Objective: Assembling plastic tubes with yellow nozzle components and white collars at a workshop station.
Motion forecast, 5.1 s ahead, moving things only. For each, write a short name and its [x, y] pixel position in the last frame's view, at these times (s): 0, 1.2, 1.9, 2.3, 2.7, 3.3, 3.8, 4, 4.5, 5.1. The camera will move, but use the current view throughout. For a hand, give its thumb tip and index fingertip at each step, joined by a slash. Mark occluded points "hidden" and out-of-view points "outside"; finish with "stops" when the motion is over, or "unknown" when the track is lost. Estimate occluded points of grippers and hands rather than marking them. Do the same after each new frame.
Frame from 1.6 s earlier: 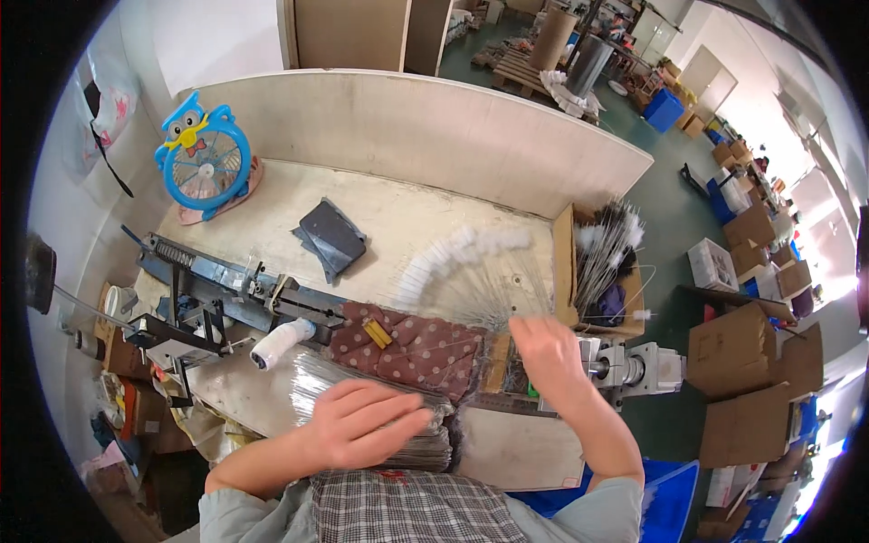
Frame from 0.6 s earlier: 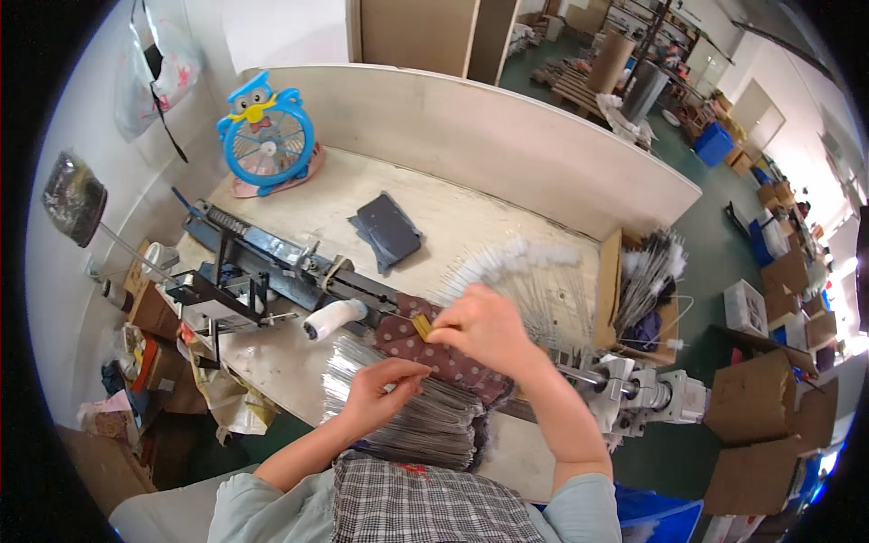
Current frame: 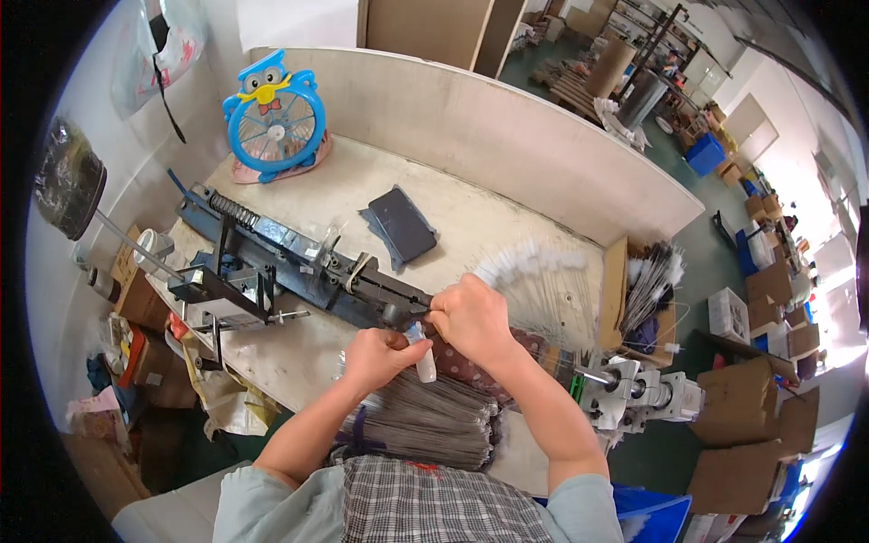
small brass-yellow comb tool: hidden [442, 351] [505, 328] [508, 338] [461, 311] [459, 322] stops
white-wrapped clamp lever: [422, 356] [411, 343] stops
metal brush wire: [523, 348] [557, 356] stops
white bristle tuft: hidden hidden [477, 327] [445, 317] [445, 315] [439, 314] [438, 311] [436, 311] [445, 316] [446, 317]
left hand: [428, 342]/[403, 357] [279, 316]/[288, 324] [475, 336]/[481, 345] [448, 326]/[455, 332] [439, 321]/[450, 330] [417, 312]/[443, 316] [439, 320]/[447, 317] [437, 322]/[443, 318] stops
right hand: [435, 314]/[438, 313] [450, 356]/[453, 347] [509, 337]/[510, 324] [509, 347]/[512, 335] [466, 315]/[464, 310] [442, 325]/[451, 305] [465, 333]/[465, 316] [458, 334]/[456, 316] stops

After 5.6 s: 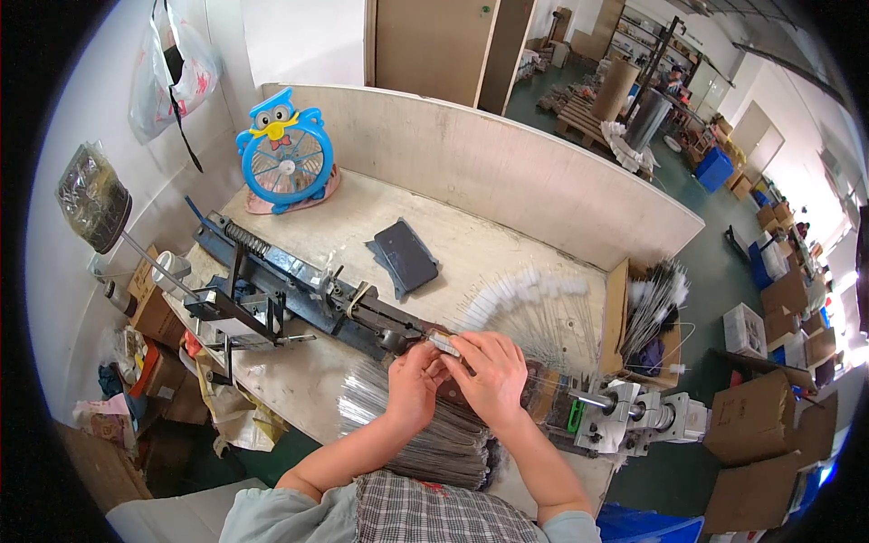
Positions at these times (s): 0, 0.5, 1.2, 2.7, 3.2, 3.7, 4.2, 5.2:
white-wrapped clamp lever: [410, 364] [410, 364] [410, 364] [369, 345] [416, 368] [416, 368] [416, 368] [422, 379]
metal brush wire: [540, 383] [540, 383] [540, 383] [540, 383] [533, 376] [514, 357] hidden hidden
metal brush wire: hidden hidden hidden hidden [552, 357] [530, 347] [501, 353] [450, 337]
white bristle tuft: [444, 343] [444, 342] [438, 340] [438, 340] [458, 362] hidden hidden hidden
left hand: [430, 347]/[435, 346] [439, 347]/[437, 348] [417, 368]/[427, 359] [349, 333]/[378, 363] [517, 383]/[517, 377] [498, 384]/[509, 373] [443, 406]/[449, 409] [426, 374]/[412, 389]
right hand: [453, 357]/[457, 341] [459, 359]/[466, 344] [479, 401]/[482, 389] [541, 445]/[540, 440] [615, 394]/[610, 384] [538, 383]/[535, 375] [534, 379]/[536, 374] [455, 341]/[456, 337]

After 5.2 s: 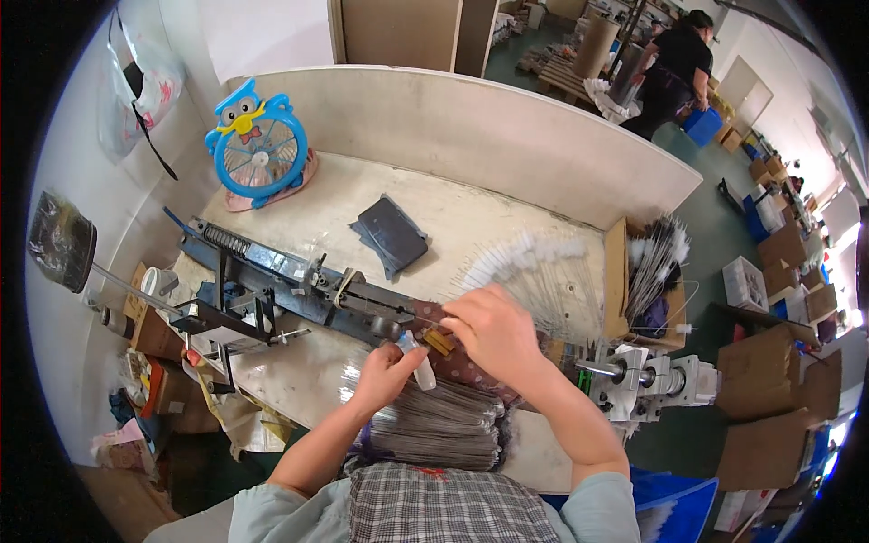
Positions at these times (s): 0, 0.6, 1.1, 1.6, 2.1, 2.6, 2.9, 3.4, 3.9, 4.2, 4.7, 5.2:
small brass-yellow comb tool: [437, 342] [448, 352] [450, 358] [484, 334] [461, 318] [448, 331] [442, 329] [440, 339] stops
metal brush wire: [441, 324] [542, 359] stops
white bristle tuft: hidden hidden hidden [465, 332] [433, 321] [435, 325] [432, 323] [438, 324] stops
left hand: [424, 357]/[412, 373] [364, 340]/[361, 336] [284, 341]/[293, 347] [458, 342]/[467, 344] [431, 331]/[437, 334] [418, 322]/[448, 336] [404, 322]/[432, 322] [434, 330]/[437, 329] [415, 326]/[434, 327] [421, 326]/[438, 329] [437, 331]/[438, 327] [409, 322]/[434, 320]
right hand: [449, 322]/[450, 317] [448, 360]/[452, 352] [464, 367]/[462, 350] [498, 341]/[498, 328] [474, 328]/[479, 317] [451, 327]/[453, 323] [435, 334]/[440, 310] [459, 341]/[458, 324] [438, 338]/[437, 314] [445, 334]/[450, 311] [457, 338]/[459, 324] [459, 339]/[464, 322]

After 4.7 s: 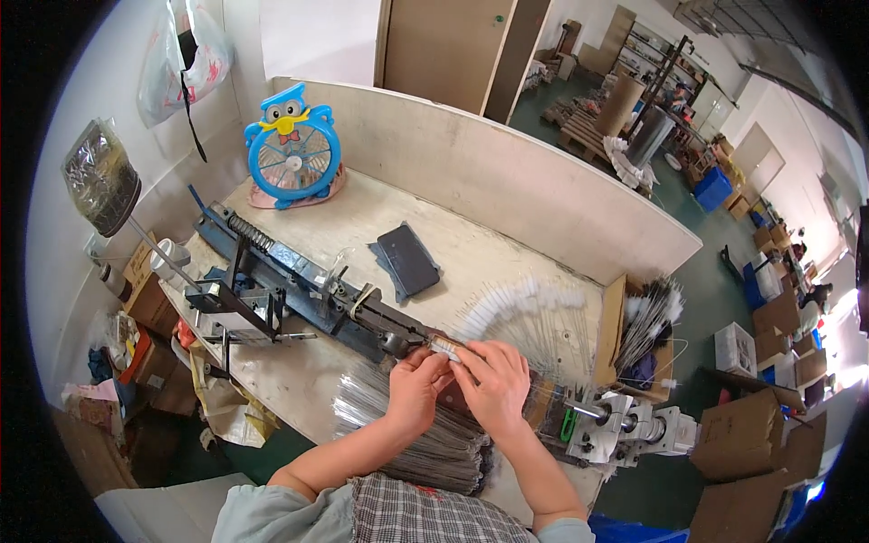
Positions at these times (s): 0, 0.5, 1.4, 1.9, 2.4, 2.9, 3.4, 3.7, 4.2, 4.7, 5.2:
white-wrapped clamp lever: [409, 379] [409, 379] [409, 379] [409, 379] [418, 384] [391, 363] [391, 360] [391, 360] [384, 362] [416, 382] [403, 373]
metal brush wire: [542, 392] [542, 392] [542, 392] [542, 392] [542, 392] [542, 392] [536, 382] [525, 369] hidden hidden hidden
metal brush wire: hidden hidden hidden hidden hidden hidden [551, 329] [484, 371] [507, 380] [520, 383] [542, 393]
white bristle tuft: [445, 349] [446, 349] [454, 354] [454, 354] [454, 354] [454, 354] [450, 377] hidden hidden hidden hidden
left hand: [441, 355]/[442, 352] [416, 344]/[439, 345] [344, 361]/[348, 352] [199, 346]/[209, 349] [425, 381]/[426, 379] [367, 358]/[396, 383] [526, 391]/[539, 380] [509, 394]/[523, 381] [368, 370]/[376, 370] [416, 379]/[398, 387] [410, 386]/[404, 378]
right hand: [460, 365]/[463, 352] [462, 365]/[469, 350] [467, 446]/[469, 439] [492, 437]/[490, 432] [503, 445]/[497, 436] [613, 430]/[612, 421] [569, 382]/[572, 365] [541, 392]/[544, 390] [423, 351]/[428, 349] [434, 347]/[439, 345] [438, 364]/[443, 357]

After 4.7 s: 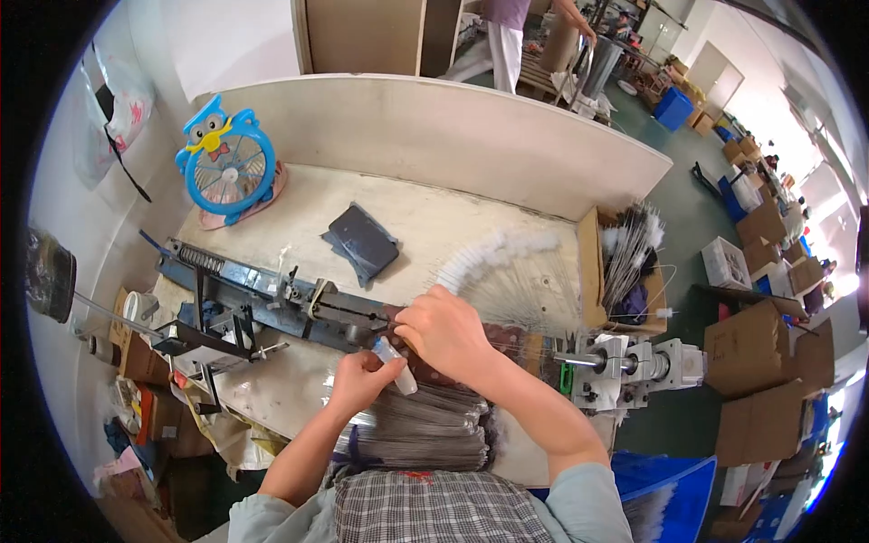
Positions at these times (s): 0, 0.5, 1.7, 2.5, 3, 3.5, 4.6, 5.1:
small brass-yellow comb tool: [411, 339] [410, 337] [459, 332] [431, 322] [425, 332] stops
metal brush wire: [502, 346] [527, 351] stops
white bristle tuft: hidden hidden [414, 351] [414, 327] [411, 325] [416, 328] stops
left hand: [398, 363]/[385, 374] [396, 371]/[388, 364] [410, 360]/[417, 365] [410, 336]/[420, 342] [397, 331]/[414, 329] [410, 332]/[414, 332] [413, 334]/[417, 329] [371, 329]/[405, 331]
right hand: [404, 328]/[410, 324] [417, 343]/[421, 334] [477, 337]/[475, 323] [430, 324]/[432, 318] [424, 336]/[425, 316] [438, 344]/[435, 325] [434, 342]/[429, 323] [450, 348]/[452, 335]

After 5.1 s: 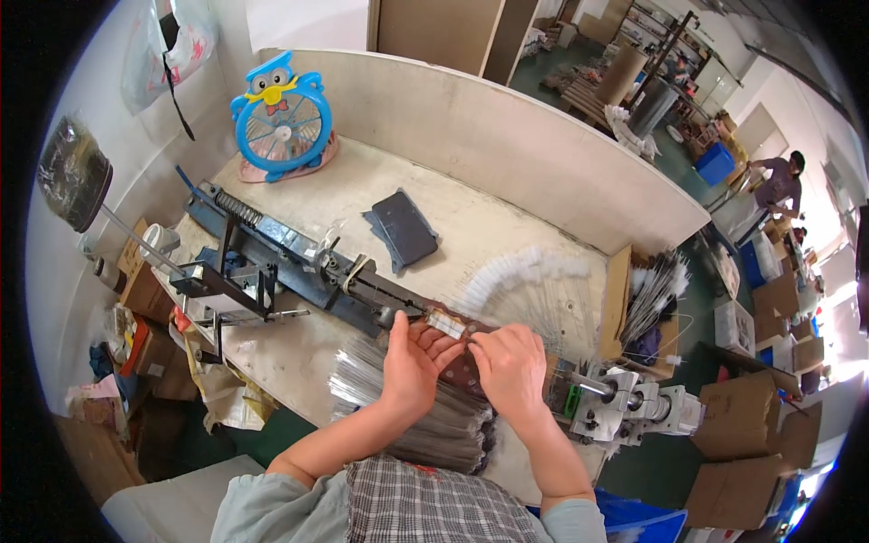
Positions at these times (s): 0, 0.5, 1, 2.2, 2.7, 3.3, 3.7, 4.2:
small brass-yellow comb tool: [452, 332] [452, 332] [452, 332] [452, 332] [452, 332] [452, 332] [452, 332] [435, 327]
white-wrapped clamp lever: [427, 345] [427, 345] [427, 345] [427, 345] [427, 345] [382, 339] [416, 356] [401, 354]
metal brush wire: [557, 369] [557, 369] [557, 369] [523, 380] [538, 331] hidden hidden hidden
metal brush wire: hidden hidden hidden [639, 287] [495, 338] [505, 356] [537, 363] [504, 353]
left hand: [402, 314]/[435, 324] [415, 344]/[425, 337] [174, 325]/[186, 327] [487, 404]/[488, 403] [530, 346]/[538, 337] [361, 321]/[386, 333] [420, 351]/[413, 355] [392, 347]/[381, 337]
right hand: [475, 350]/[481, 337] [473, 392]/[477, 381] [476, 419]/[477, 418] [623, 366]/[620, 352] [550, 369]/[551, 365] [422, 321]/[428, 320] [452, 319]/[456, 313] [435, 347]/[435, 329]

